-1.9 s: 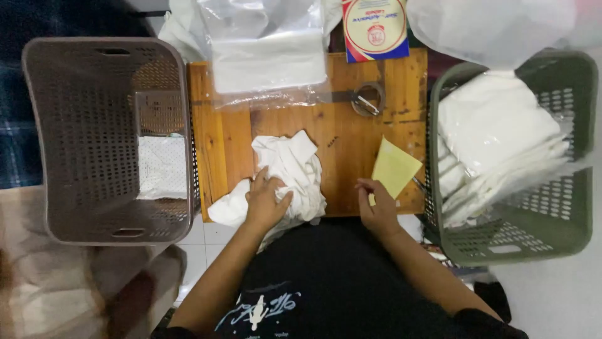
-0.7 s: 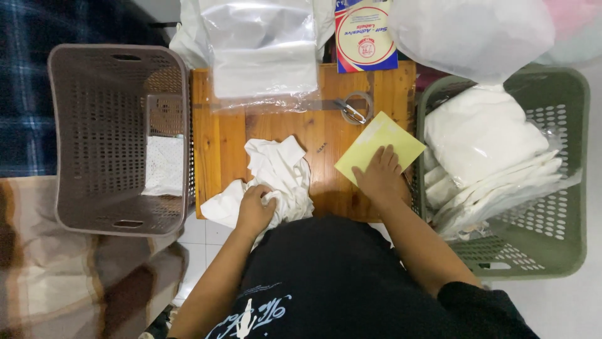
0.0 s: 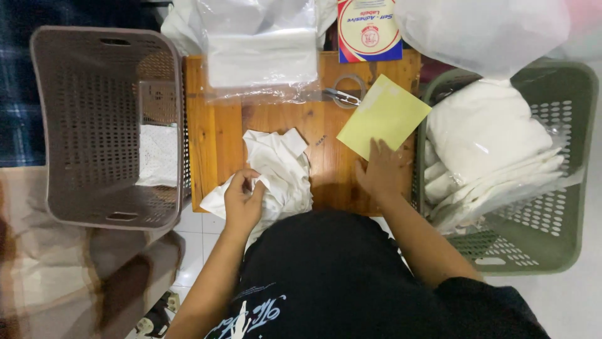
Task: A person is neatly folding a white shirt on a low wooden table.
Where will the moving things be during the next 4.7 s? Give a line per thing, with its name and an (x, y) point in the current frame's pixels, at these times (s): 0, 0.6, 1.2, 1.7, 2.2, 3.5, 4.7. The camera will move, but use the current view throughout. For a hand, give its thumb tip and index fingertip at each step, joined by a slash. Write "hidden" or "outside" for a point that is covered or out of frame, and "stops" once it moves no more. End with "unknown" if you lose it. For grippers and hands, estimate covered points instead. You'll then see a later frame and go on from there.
white shirt: (273, 175) (281, 181) (275, 159) (282, 153) (277, 134) (271, 126) (273, 122)
yellow label sheet: (384, 119) (396, 122) stops
left hand: (263, 183)/(261, 178) (264, 191)/(263, 184) (250, 195)/(246, 182) (273, 181)/(273, 173) (301, 193)/(294, 169) (288, 181)/(281, 176) (285, 177)/(277, 183)
right hand: (356, 162)/(374, 141) (311, 196)/(319, 155) (352, 179)/(361, 167) (348, 169)/(343, 166) (350, 163)/(358, 151) (374, 195)/(373, 171) (375, 191)/(375, 165)

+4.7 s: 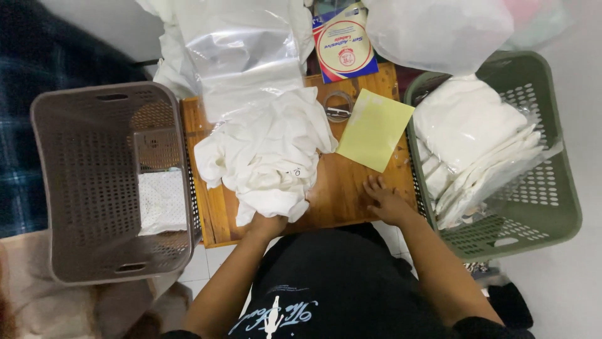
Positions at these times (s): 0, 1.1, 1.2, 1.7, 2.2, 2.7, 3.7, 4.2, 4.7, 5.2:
white shirt: (268, 153) (265, 157) (265, 157) (265, 157) (267, 157) (275, 157) (274, 159) stops
left hand: (283, 203)/(276, 210) (291, 237)/(284, 233) (292, 235)/(283, 229) (289, 237)/(277, 225) (276, 203)/(268, 215) (261, 206)/(254, 217) (261, 210)/(255, 223) (265, 216)/(255, 226) stops
right hand: (368, 206)/(364, 182) (403, 282)/(404, 276) (402, 283)/(404, 276) (408, 288)/(413, 283) (386, 248)/(384, 237) (364, 230)/(375, 206) (358, 217)/(377, 207) (343, 215)/(382, 181) stops

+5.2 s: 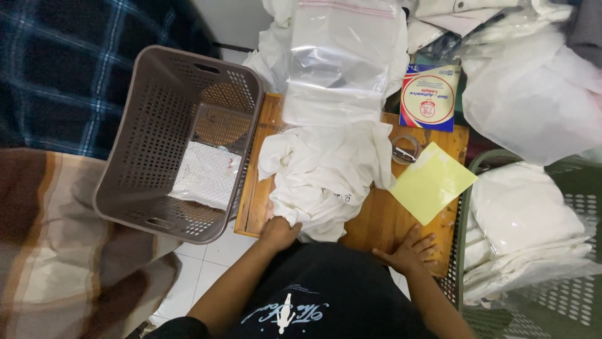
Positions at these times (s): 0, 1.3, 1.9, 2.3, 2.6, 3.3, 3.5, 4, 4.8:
white shirt: (323, 176) (327, 173) (322, 175) (322, 171) (319, 173) (311, 181) (315, 181) (326, 183) (346, 184)
left hand: (300, 223)/(286, 229) (301, 191)/(303, 179) (281, 192)/(290, 187) (290, 191)/(300, 186) (291, 197)/(277, 200) (267, 189)/(278, 170) (261, 191)/(278, 176) (269, 177)/(288, 174) (298, 169)/(303, 171)
right hand: (372, 247)/(420, 225) (378, 246)/(424, 222) (352, 227)/(359, 212) (358, 199)/(358, 191) (366, 172)/(359, 170) (353, 175)/(353, 157) (373, 170)/(367, 150) (403, 183)/(398, 169) (457, 198)/(453, 183)

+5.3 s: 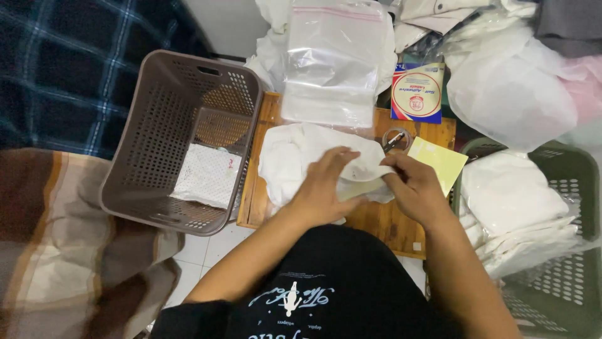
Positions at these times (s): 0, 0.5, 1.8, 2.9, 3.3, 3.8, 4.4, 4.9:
white shirt: (310, 165) (316, 168) (324, 169) (320, 160) (318, 169) (319, 164) (318, 169) (326, 168)
left hand: (366, 197)/(358, 151) (326, 163)/(336, 163) (306, 139)/(316, 132) (286, 156)/(300, 156) (280, 154)/(283, 156) (349, 194)/(332, 172) (331, 186)/(330, 179) (341, 187)/(350, 181)
right hand: (388, 175)/(380, 167) (374, 171)/(377, 154) (340, 217)/(340, 194) (342, 198)/(342, 194) (361, 176)/(355, 177) (349, 163)/(345, 174) (353, 162)/(347, 166) (340, 213)/(344, 213)

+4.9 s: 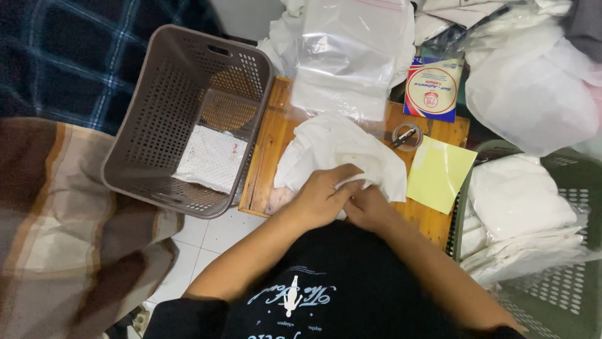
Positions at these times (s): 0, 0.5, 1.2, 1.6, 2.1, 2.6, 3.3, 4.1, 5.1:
white shirt: (337, 158) (341, 171) (338, 174) (344, 178) (345, 184) (351, 193) (336, 167) (336, 169) (342, 170)
left hand: (354, 182)/(363, 176) (296, 193)/(299, 193) (343, 185)/(342, 196) (302, 167)/(304, 178) (280, 160)/(283, 172) (318, 141)/(323, 157) (331, 182)/(313, 159) (265, 144)/(263, 143) (313, 164)/(311, 162)
right hand: (346, 204)/(351, 205) (342, 202)/(345, 199) (373, 205)/(373, 200) (383, 212)/(383, 205) (384, 213)/(383, 204) (366, 199)/(365, 188) (379, 186)/(380, 179) (406, 173)/(405, 165) (386, 201)/(397, 191)

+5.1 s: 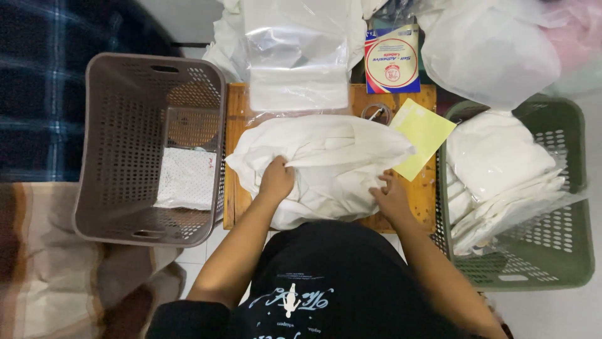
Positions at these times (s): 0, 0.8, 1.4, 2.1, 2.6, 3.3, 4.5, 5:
white shirt: (320, 168) (317, 164) (312, 173) (332, 172) (332, 168) (329, 178) (335, 168) (329, 162)
left hand: (289, 168)/(287, 166) (350, 170)/(340, 172) (325, 216)/(346, 204) (251, 161)/(255, 150) (308, 168)/(304, 165) (299, 199)/(294, 192) (261, 148)/(265, 146) (305, 183)/(308, 169)
right hand: (369, 190)/(379, 178) (355, 204)/(364, 191) (339, 191)/(336, 177) (483, 156)/(482, 144) (454, 169)/(458, 156) (449, 206)/(458, 202) (505, 132)/(509, 124) (368, 188)/(375, 168)

